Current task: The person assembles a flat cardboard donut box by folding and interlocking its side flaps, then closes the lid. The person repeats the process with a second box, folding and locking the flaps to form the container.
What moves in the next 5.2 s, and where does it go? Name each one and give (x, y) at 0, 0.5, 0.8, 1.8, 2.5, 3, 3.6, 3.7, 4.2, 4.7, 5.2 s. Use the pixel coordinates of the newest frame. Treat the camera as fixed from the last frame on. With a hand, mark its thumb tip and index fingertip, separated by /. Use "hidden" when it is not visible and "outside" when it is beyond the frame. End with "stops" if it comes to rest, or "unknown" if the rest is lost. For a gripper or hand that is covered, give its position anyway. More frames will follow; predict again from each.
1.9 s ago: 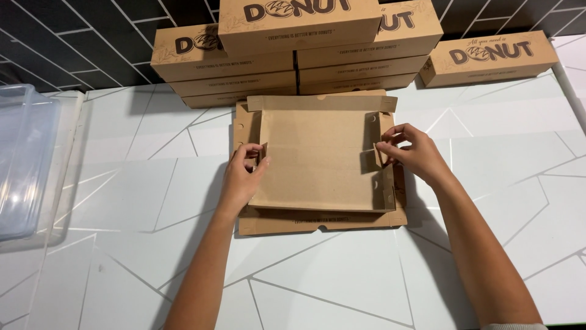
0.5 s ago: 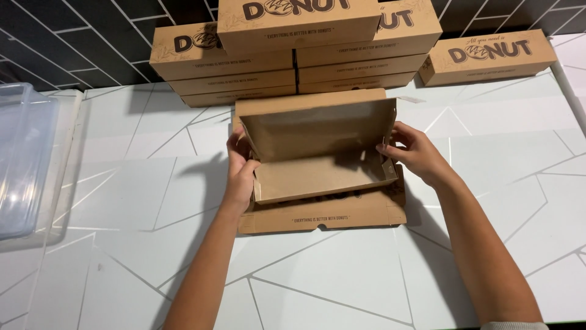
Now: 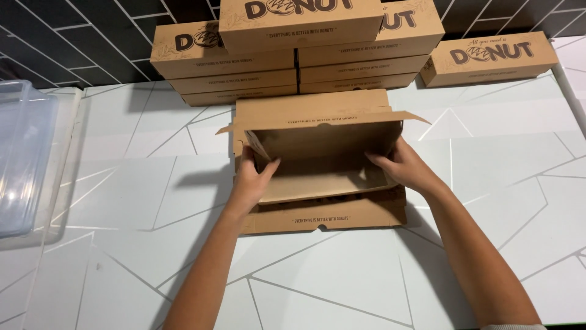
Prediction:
brown cardboard donut box: (323, 158) (326, 152) (326, 154) (327, 152) (326, 150) (328, 155) (316, 146) (318, 146) (317, 146) (315, 149) (300, 147)
left hand: (277, 158)/(258, 137) (258, 158)/(246, 161) (257, 155)/(252, 150) (267, 143)/(253, 151) (263, 153)/(258, 164) (267, 149)/(258, 145) (255, 141)/(247, 141) (259, 154)/(245, 146) (253, 155)/(242, 158) (260, 179)/(234, 177) (357, 164)/(371, 142)
right hand: (370, 158)/(369, 133) (396, 123)/(390, 128) (391, 127)/(390, 141) (393, 136)/(400, 125) (388, 139)/(391, 127) (387, 142)/(389, 130) (378, 152)/(374, 131) (379, 155)/(376, 130) (382, 150)/(384, 151) (378, 154)/(382, 155) (367, 156)/(369, 142)

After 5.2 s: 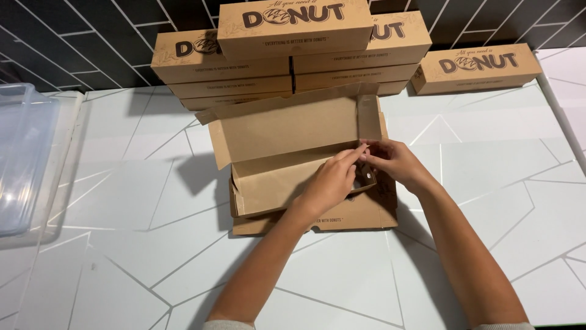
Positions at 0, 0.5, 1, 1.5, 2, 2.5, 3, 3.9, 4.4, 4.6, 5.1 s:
brown cardboard donut box: (297, 151) (298, 152) (296, 154) (294, 152) (294, 155) (298, 162) (298, 154) (301, 156) (302, 155) (305, 154) (322, 143)
left hand: (351, 167)/(365, 146) (355, 165)/(359, 152) (351, 141)/(351, 143) (351, 137)/(354, 134) (358, 137)/(346, 127) (362, 167)/(354, 159) (360, 154)/(357, 158) (363, 161)/(359, 163) (368, 162)/(360, 154) (370, 165)/(364, 153) (317, 173)/(320, 170)
right hand: (361, 160)/(364, 147) (367, 157)/(364, 138) (367, 156)/(363, 139) (367, 156)/(361, 141) (365, 156)/(361, 141) (366, 158)/(363, 146) (366, 159)/(366, 146) (366, 161)/(367, 147) (361, 154)/(363, 151) (364, 155)/(368, 156) (386, 144)/(390, 143)

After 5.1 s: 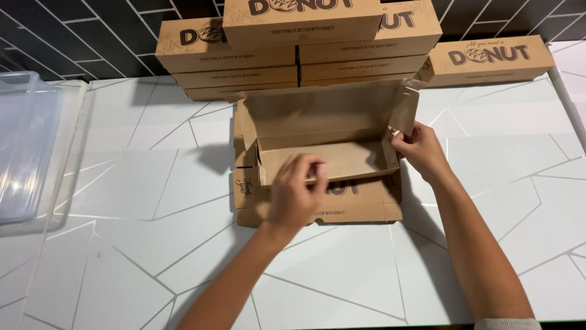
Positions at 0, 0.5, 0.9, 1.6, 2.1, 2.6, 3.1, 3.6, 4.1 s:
brown cardboard donut box: (326, 136) (330, 134) (327, 132) (332, 148) (332, 141) (332, 150) (333, 148) (324, 145) (309, 135)
left hand: (321, 165)/(324, 162) (264, 152)/(252, 158) (264, 156)/(254, 148) (262, 160)/(255, 174) (264, 160)/(259, 164) (252, 167)/(257, 163) (264, 160)/(263, 166) (255, 158)/(253, 166) (234, 134)/(231, 136)
right hand: (391, 137)/(395, 137) (404, 145)/(420, 138) (306, 167)/(300, 158) (271, 162)/(267, 160) (264, 156)/(272, 155) (271, 165)/(273, 157) (267, 169)/(270, 154) (284, 165)/(274, 146) (407, 116)/(402, 102)

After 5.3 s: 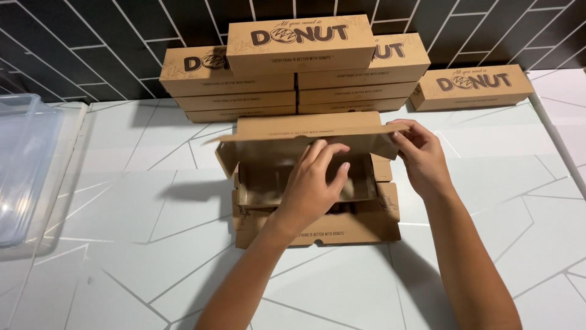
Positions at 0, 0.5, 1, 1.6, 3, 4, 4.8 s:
brown cardboard donut box: (309, 165) (286, 173) (287, 155) (282, 149) (285, 142) (328, 142) (325, 145)
left hand: (345, 166)/(347, 151) (372, 168)/(358, 174) (353, 167)/(345, 173) (348, 157)/(339, 157) (357, 159)/(336, 147) (253, 136)/(218, 114) (253, 132)/(240, 116)
right hand: (391, 135)/(386, 123) (365, 167)/(368, 149) (368, 157)/(366, 150) (355, 156)/(354, 146) (354, 158)/(356, 149) (408, 128)/(405, 113) (404, 137)/(411, 121)

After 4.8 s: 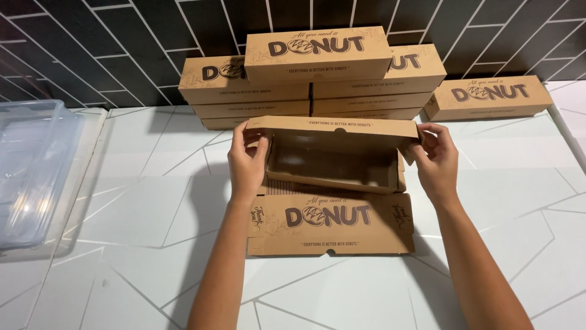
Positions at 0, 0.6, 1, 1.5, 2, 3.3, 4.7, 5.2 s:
brown cardboard donut box: (333, 153) (340, 158) (343, 158) (358, 160) (371, 162) (362, 150) (336, 157) (332, 161)
left hand: (262, 139)/(250, 123) (254, 145)/(264, 132) (258, 147)/(262, 136) (278, 156)/(281, 143) (284, 153)/(288, 134) (294, 159)/(285, 148) (276, 148)/(277, 150) (284, 166)/(272, 134)
right hand: (412, 146)/(420, 130) (421, 145)/(423, 126) (414, 143)/(421, 124) (313, 172)/(313, 167) (311, 161)/(317, 162) (314, 168)/(298, 150) (414, 148)/(398, 141) (382, 173)/(386, 139)

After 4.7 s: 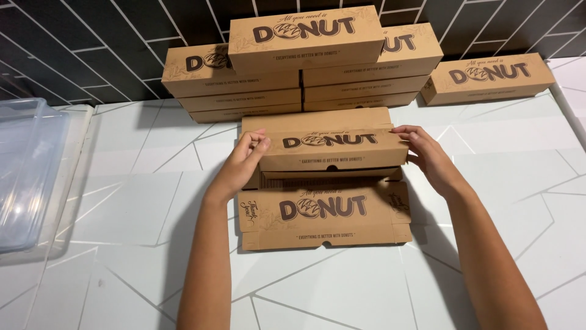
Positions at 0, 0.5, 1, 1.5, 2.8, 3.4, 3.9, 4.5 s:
brown cardboard donut box: (331, 148) (327, 152) (332, 145) (346, 126) (525, 123) (511, 113) stops
left hand: (268, 142)/(269, 143) (276, 160)/(264, 127) (284, 150)/(260, 140) (283, 147)/(270, 119) (274, 218)/(263, 188) (276, 221)/(268, 191) (294, 256)/(289, 207) (287, 244)/(276, 221)
right hand: (412, 136)/(395, 129) (379, 163)/(383, 128) (380, 156)/(395, 109) (415, 137)/(418, 111) (473, 156)/(526, 127) (471, 145)/(526, 121) (482, 150)/(490, 146) (398, 217)/(392, 206)

